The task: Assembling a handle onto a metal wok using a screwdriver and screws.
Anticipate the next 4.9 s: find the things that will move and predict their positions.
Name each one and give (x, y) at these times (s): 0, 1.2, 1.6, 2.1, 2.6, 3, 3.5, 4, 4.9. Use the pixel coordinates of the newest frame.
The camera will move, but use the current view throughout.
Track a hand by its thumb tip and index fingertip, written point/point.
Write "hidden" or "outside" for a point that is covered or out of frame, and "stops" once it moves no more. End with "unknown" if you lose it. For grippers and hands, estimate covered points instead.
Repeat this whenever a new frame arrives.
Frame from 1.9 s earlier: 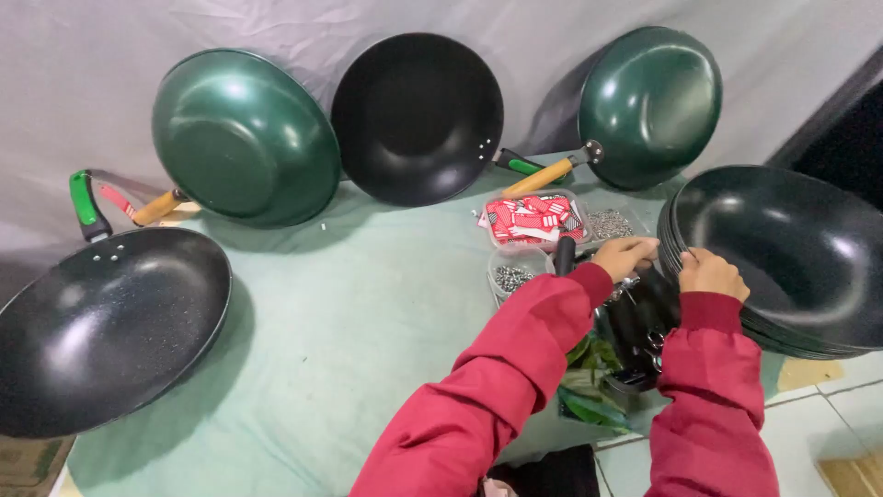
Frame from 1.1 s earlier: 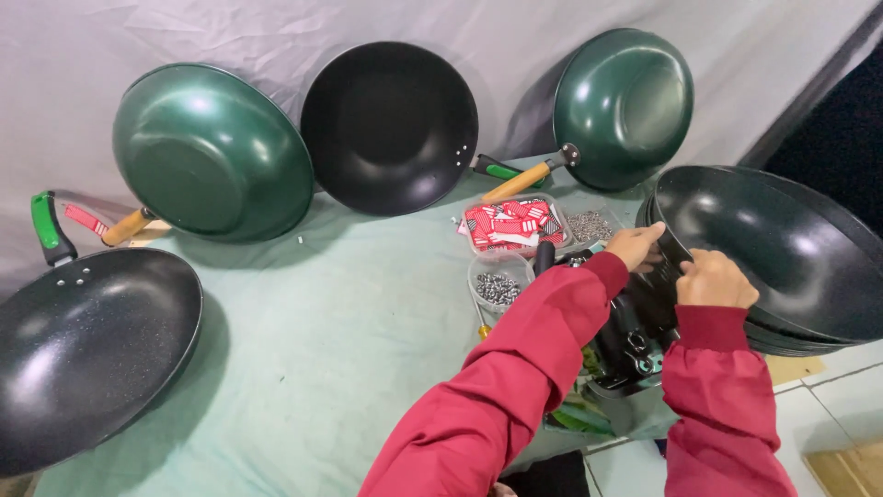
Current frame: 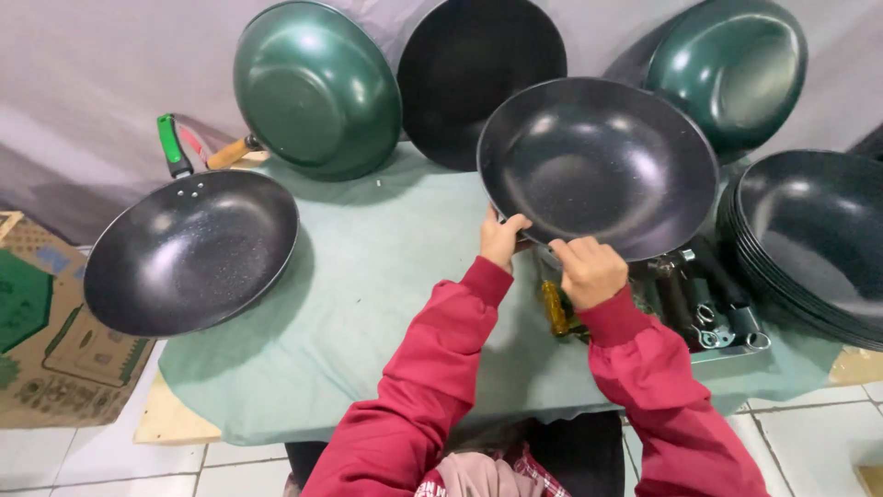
green wok with black interior and no handle: (597, 168) (487, 228) (470, 220) (450, 193) (448, 254) (449, 235) (448, 224) stops
left hand: (527, 221)/(500, 196) (448, 295)/(438, 277) (454, 278)/(438, 286) (388, 246)/(407, 256) (361, 264)/(385, 270) (392, 272)/(410, 262) (451, 283)/(461, 287) stops
right hand: (573, 249)/(556, 246) (480, 293)/(477, 289) (487, 279)/(482, 261) (453, 328)/(477, 288) (472, 324)/(454, 290) (478, 302)/(453, 264) (491, 286)/(464, 246) (505, 294)/(485, 248) (660, 276)/(665, 263)

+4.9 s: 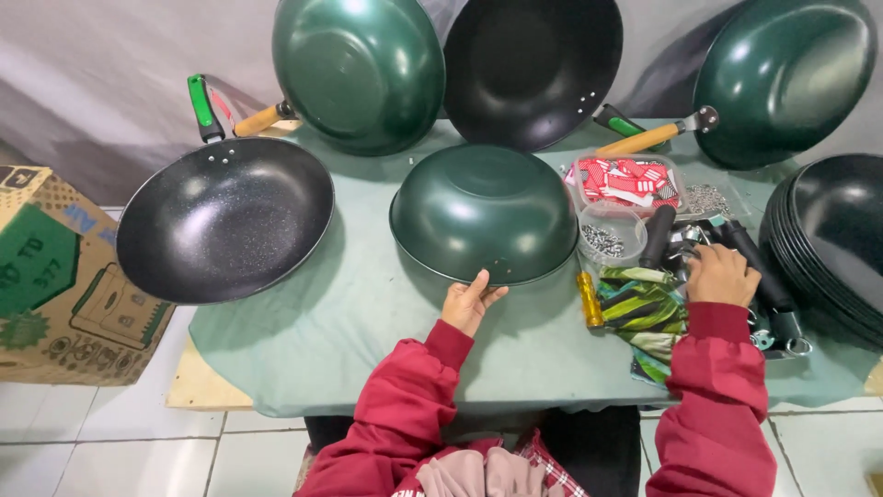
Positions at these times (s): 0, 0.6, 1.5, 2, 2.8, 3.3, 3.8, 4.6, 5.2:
silver metal handle bracket: hidden (679, 272) (513, 253) (502, 261) (498, 264) (500, 263) (496, 266) stops
left hand: (482, 274)/(495, 274) (477, 265)/(489, 265) (491, 252)/(498, 255) (496, 253)/(497, 256) (492, 258)/(494, 256) (492, 258)/(492, 250) (489, 258)/(489, 254) (492, 259)/(494, 266) (488, 260)/(489, 264)
right hand: (694, 261)/(700, 247) (665, 280)/(692, 244) (509, 292)/(515, 254) (507, 309)/(508, 263) (574, 241)/(562, 233) (591, 238)/(588, 232) (593, 243)/(592, 240) (602, 230)/(604, 226) (553, 289)/(552, 273)

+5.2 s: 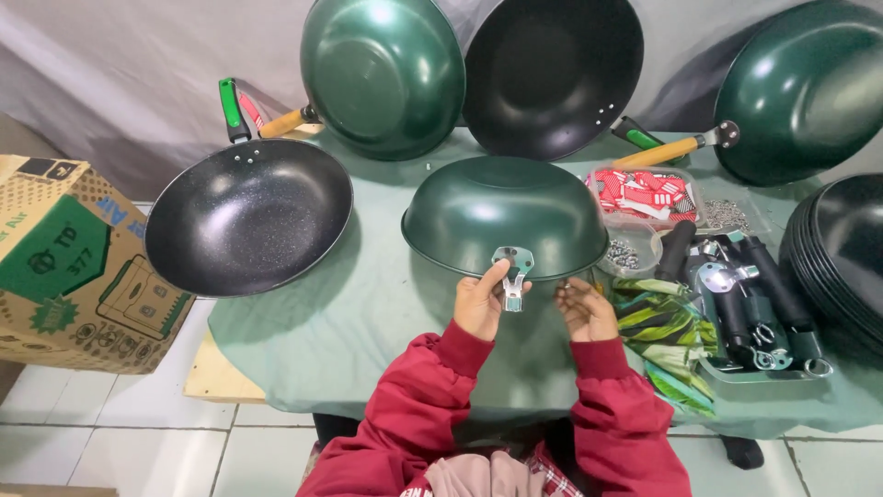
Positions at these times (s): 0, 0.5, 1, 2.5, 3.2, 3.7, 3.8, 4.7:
right hand: (572, 295)/(571, 279) (538, 259)/(542, 246) (536, 257)/(536, 244) (584, 268)/(580, 261) (614, 236)/(605, 230) (613, 229)/(614, 232) (610, 232)/(622, 235) (504, 256)/(502, 248)

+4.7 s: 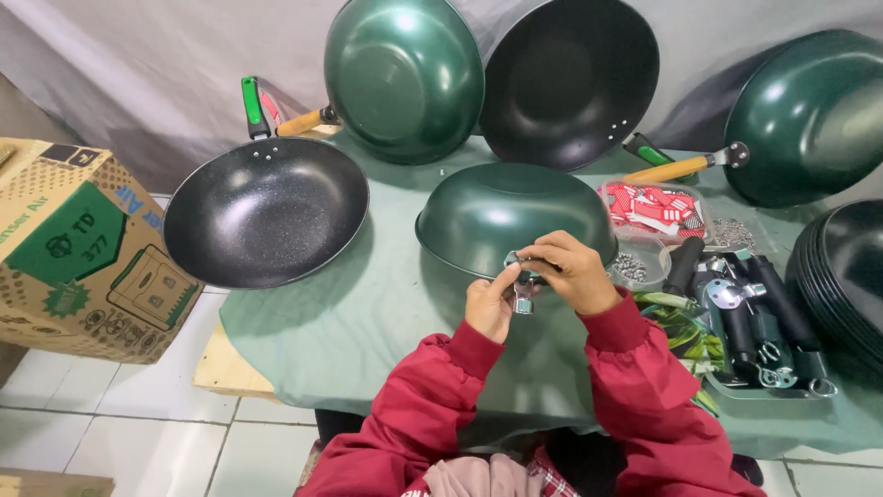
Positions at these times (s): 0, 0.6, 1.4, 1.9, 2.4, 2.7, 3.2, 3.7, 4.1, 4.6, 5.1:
right hand: (524, 261)/(522, 254) (530, 263)/(524, 258) (524, 262)/(519, 259) (529, 266)/(527, 246) (558, 259)/(526, 260) (562, 259)/(526, 262) (537, 257)/(521, 254) (523, 257)/(526, 248) (626, 248)/(627, 245) (623, 261)/(635, 254) (618, 263)/(630, 258)

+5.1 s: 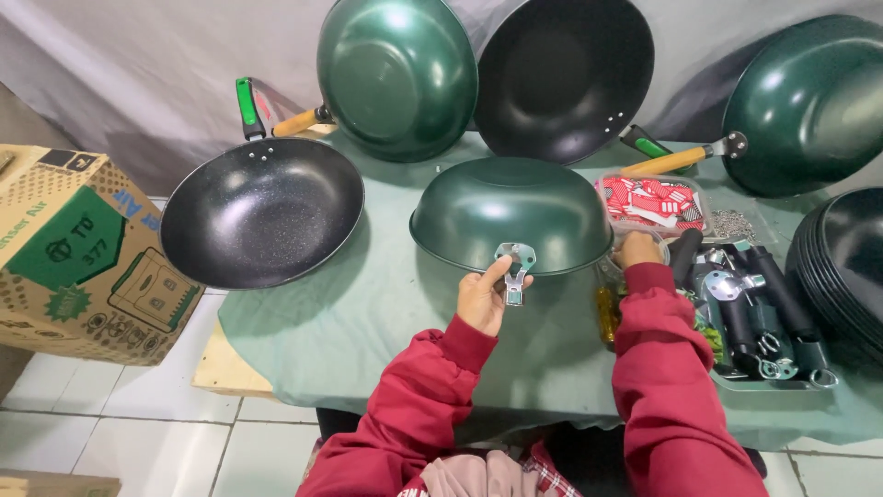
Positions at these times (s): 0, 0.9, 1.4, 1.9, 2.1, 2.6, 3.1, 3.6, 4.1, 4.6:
right hand: (614, 255)/(626, 250) (543, 283)/(542, 276) (518, 376)/(522, 362) (517, 388)/(523, 368) (506, 321)/(514, 312) (545, 274)/(549, 262) (540, 264)/(543, 249) (537, 260)/(544, 246) (540, 276)/(545, 249) (557, 292)/(553, 269)

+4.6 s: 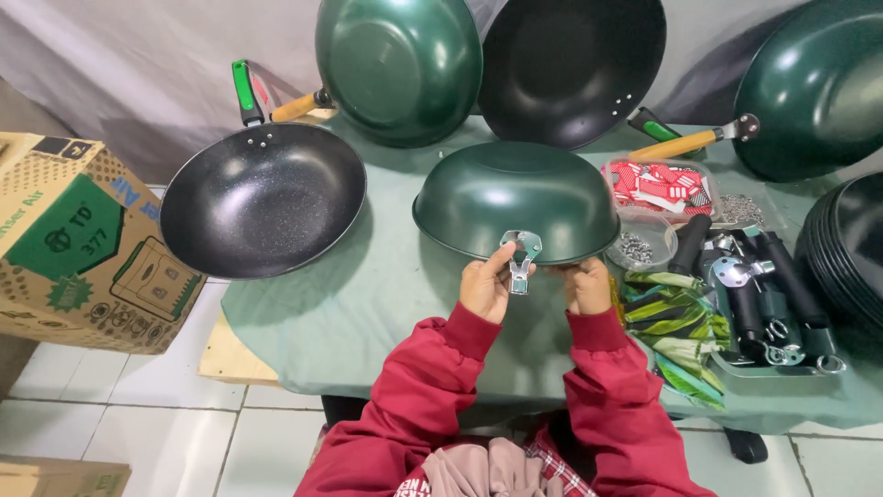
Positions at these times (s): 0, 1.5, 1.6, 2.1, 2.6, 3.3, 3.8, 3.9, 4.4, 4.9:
right hand: (563, 277)/(559, 254) (618, 245)/(616, 241) (620, 242)/(619, 240) (586, 238)/(592, 223) (530, 247)/(528, 242) (532, 250)/(533, 242) (535, 253)/(532, 248) (529, 253)/(534, 247) (562, 255)/(536, 261) (570, 254)/(530, 247)

